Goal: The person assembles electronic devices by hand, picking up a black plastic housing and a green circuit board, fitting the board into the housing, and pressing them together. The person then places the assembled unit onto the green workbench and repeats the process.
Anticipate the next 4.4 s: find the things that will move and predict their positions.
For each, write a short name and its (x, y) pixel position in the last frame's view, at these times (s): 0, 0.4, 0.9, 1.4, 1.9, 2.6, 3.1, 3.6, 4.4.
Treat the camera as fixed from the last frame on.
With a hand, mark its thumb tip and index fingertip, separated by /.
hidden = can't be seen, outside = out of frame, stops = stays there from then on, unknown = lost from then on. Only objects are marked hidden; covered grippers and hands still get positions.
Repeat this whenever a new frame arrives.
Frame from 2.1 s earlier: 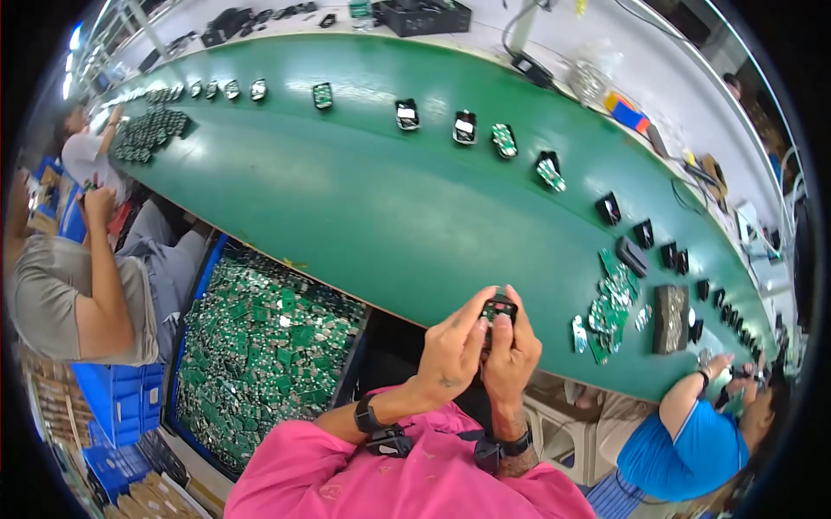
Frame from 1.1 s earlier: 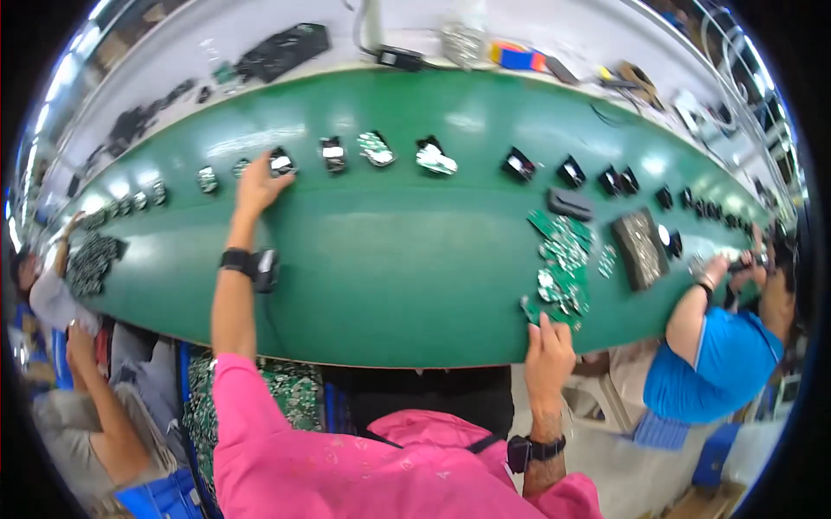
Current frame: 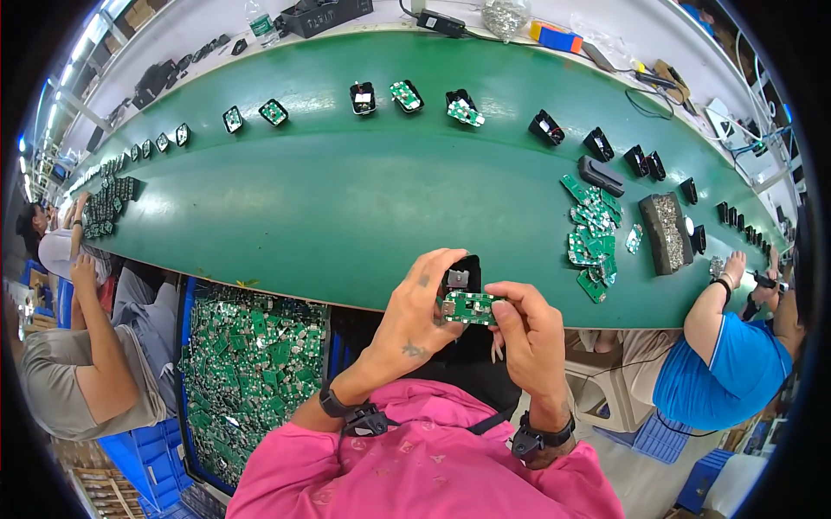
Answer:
black plastic housing: (462, 276) (470, 282) (475, 291) (473, 280) (483, 289) (472, 296) (465, 310) (481, 291) (486, 303)
green circuit board: (470, 308) (472, 305) (459, 304) (475, 304) (490, 311) (479, 310) (481, 314) (490, 320) (486, 304)
left hand: (462, 320)/(463, 254) (469, 323)/(468, 261) (466, 312)/(471, 276) (467, 308)/(471, 257) (468, 318)/(481, 270) (484, 330)/(485, 277) (483, 320)/(487, 272) (475, 313)/(481, 268) (476, 313)/(481, 278)
right hand: (498, 304)/(489, 290) (492, 299)/(492, 282) (476, 306)/(475, 295) (494, 312)/(493, 312) (491, 328)/(494, 326) (503, 308)/(504, 308) (510, 297)/(509, 310) (510, 310)/(510, 316) (494, 305)/(502, 318)

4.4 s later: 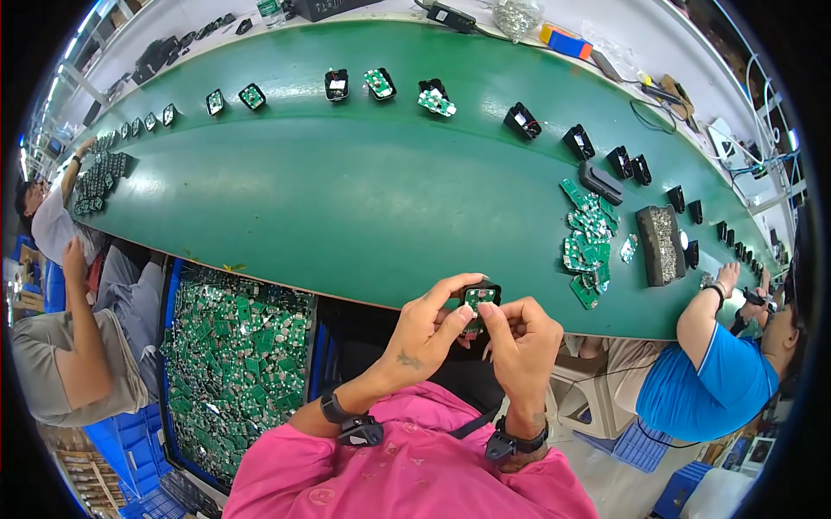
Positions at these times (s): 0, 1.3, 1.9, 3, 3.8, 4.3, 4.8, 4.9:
black plastic housing: (480, 304) (422, 246) (266, 102) (260, 94) stops
green circuit board: (480, 305) (422, 246) (266, 102) (260, 94) stops
black plastic housing: (336, 84) (336, 84) (336, 84) (455, 265) (460, 325) (456, 295) (457, 282) (456, 292)
green circuit board: hidden hidden hidden (487, 266) (497, 288) (467, 284) (474, 298) (484, 287)
left hand: (467, 313)/(474, 276) (417, 252)/(421, 226) (274, 103)/(263, 75) (464, 309)/(453, 239) (449, 362)/(475, 295) (458, 330)/(462, 261) stops
right hand: (486, 305)/(493, 319) (439, 247)/(444, 219) (452, 270)/(455, 263) (512, 268)/(504, 251) (509, 287)/(510, 292) (492, 277)/(485, 307) (501, 290)/(492, 317) (509, 286)/(497, 313)

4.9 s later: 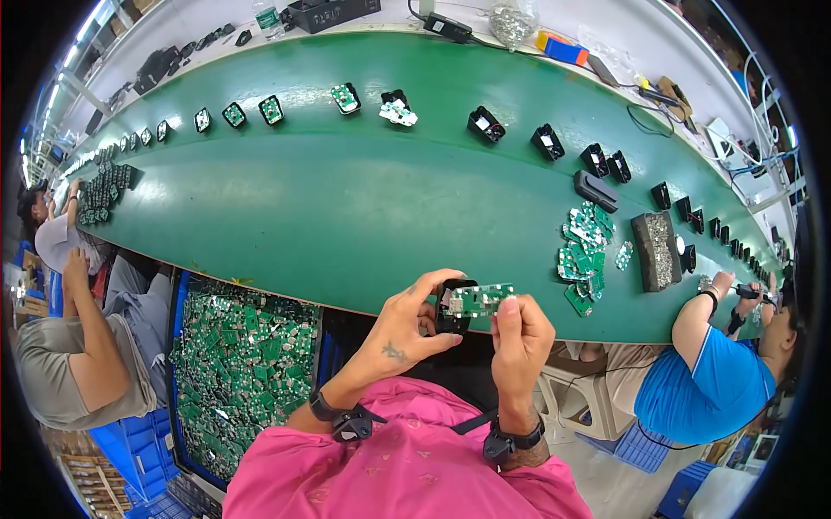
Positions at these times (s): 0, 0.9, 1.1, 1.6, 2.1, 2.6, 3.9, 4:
black plastic housing: (453, 306) (464, 308) (461, 304) (450, 288) (461, 297) (463, 301) (459, 322) (461, 324)
green circuit board: (480, 300) (449, 322) (444, 318) (457, 308) (462, 321) (472, 318) (471, 326) (470, 332)
left hand: (457, 342)/(457, 277) (452, 332)/(464, 286) (453, 329)/(461, 284) (449, 319)/(451, 267) (446, 328)/(467, 279) (448, 333)/(475, 293) (467, 338)/(475, 293) (467, 337)/(476, 292)
right hand: (503, 299)/(493, 324) (464, 319)/(461, 309) (467, 318)/(462, 308) (477, 319)/(477, 320) (475, 330)/(479, 329) (477, 331)/(481, 334) (489, 321)/(486, 330) (493, 319)/(488, 331)

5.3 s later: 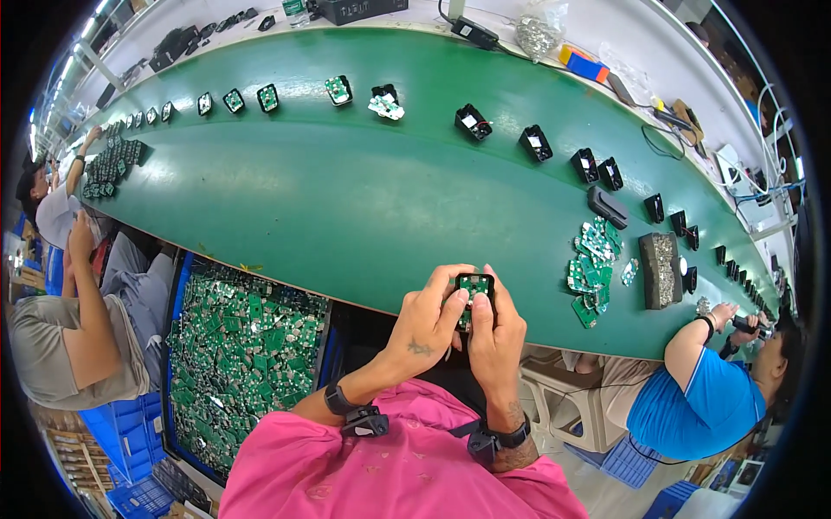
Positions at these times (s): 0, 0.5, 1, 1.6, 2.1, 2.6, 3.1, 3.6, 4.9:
black plastic housing: (474, 295) (431, 246) (296, 100) (274, 94) stops
green circuit board: (474, 295) (431, 246) (296, 100) (274, 94) stops
black plastic housing: (339, 91) (339, 91) (339, 91) (353, 148) (433, 267) (447, 277) (462, 282) (473, 283) (477, 290)
green circuit board: (336, 88) (336, 88) (336, 88) (348, 147) (433, 273) (450, 288) (459, 299) (476, 303) (482, 313)
left hand: (462, 292)/(467, 270) (429, 253)/(434, 231) (288, 99)/(283, 79) (357, 172)/(352, 123) (428, 303)/(429, 247) (447, 308)/(449, 257) (446, 317)/(452, 259) (461, 316)/(458, 251) (456, 324)/(480, 274)
right hand: (483, 296)/(487, 269) (451, 261)/(455, 234) (439, 271)/(442, 264) (429, 256)/(430, 247) (434, 275)/(447, 260) (461, 293)/(474, 290) (454, 313)/(457, 310) (490, 310)/(493, 311) (486, 324)/(489, 323)

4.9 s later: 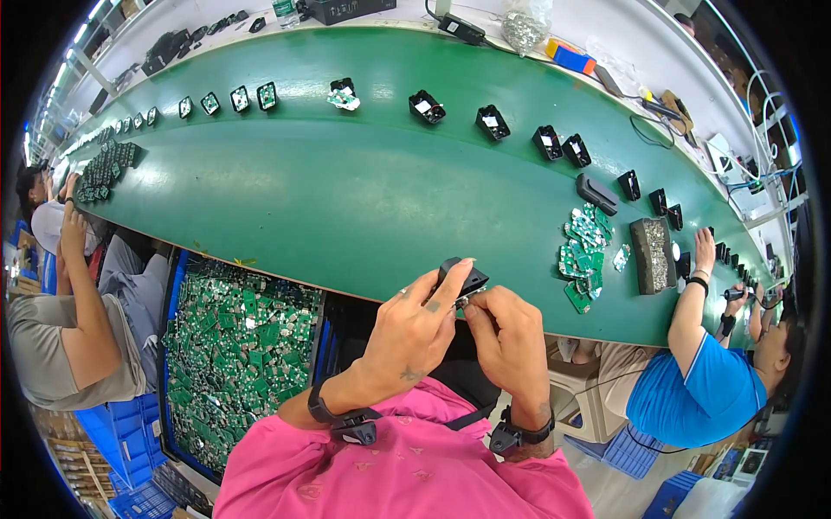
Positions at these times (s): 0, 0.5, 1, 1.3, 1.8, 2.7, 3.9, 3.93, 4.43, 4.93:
black plastic housing: (462, 276) (457, 298) (472, 301) (474, 304) (472, 295) (467, 280) (345, 90) stops
green circuit board: (467, 298) (467, 307) (462, 329) (473, 315) (471, 297) (467, 280) (345, 90) stops
black plastic housing: (341, 88) (341, 88) (341, 88) (341, 88) (341, 88) (341, 88) (341, 88) (341, 88) (337, 140) (421, 273)
green circuit board: (343, 99) (343, 99) (343, 99) (343, 99) (343, 99) (343, 99) (343, 99) (343, 99) (339, 155) (429, 279)
left hand: (443, 311)/(464, 259) (459, 329)/(469, 272) (457, 312)/(474, 267) (446, 318)/(472, 268) (458, 299)/(463, 265) (456, 292)/(466, 262) (319, 121)/(311, 68) (317, 122)/(309, 70) (345, 180)/(331, 138) (435, 308)/(417, 249)
right hand: (473, 310)/(475, 310) (489, 303)/(488, 303) (473, 324)/(479, 338) (478, 309)/(480, 323) (473, 295)/(477, 289) (475, 285)/(480, 260) (431, 262)/(435, 254) (429, 262)/(433, 254) (420, 257)/(423, 247) (453, 294)/(450, 306)

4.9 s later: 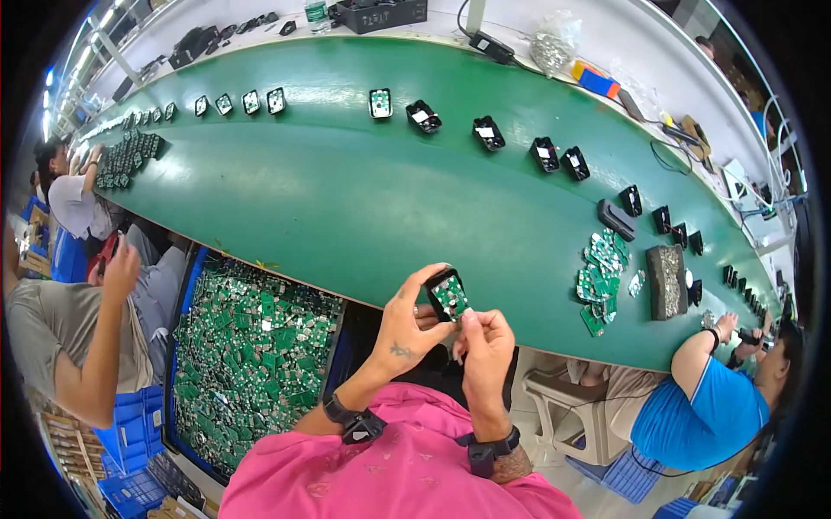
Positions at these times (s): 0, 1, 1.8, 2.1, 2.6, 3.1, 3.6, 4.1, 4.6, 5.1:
black plastic housing: (444, 291) (464, 333) (478, 325) (471, 324) (473, 314) (488, 328) (487, 330) (478, 323) (487, 337) (500, 353)
green circuit board: (451, 297) (462, 353) (457, 338) (458, 335) (468, 332) (476, 348) (480, 351) (474, 337) (482, 353) (491, 364)
left hand: (452, 324)/(438, 265) (459, 364)/(475, 307) (461, 344)/(476, 292) (457, 346)/(469, 295) (459, 338)/(468, 285) (466, 354)/(484, 295) (460, 355)/(493, 299) (463, 344)/(479, 295) (475, 366)/(479, 302) (486, 363)/(506, 322)
right hand: (471, 311)/(467, 323) (477, 337)/(473, 322) (469, 333)/(471, 325) (472, 332)/(469, 330) (479, 342)/(481, 342) (484, 358)/(489, 357) (481, 361)/(486, 359) (488, 344)/(488, 346) (484, 350)/(488, 352) (498, 353)/(495, 365)

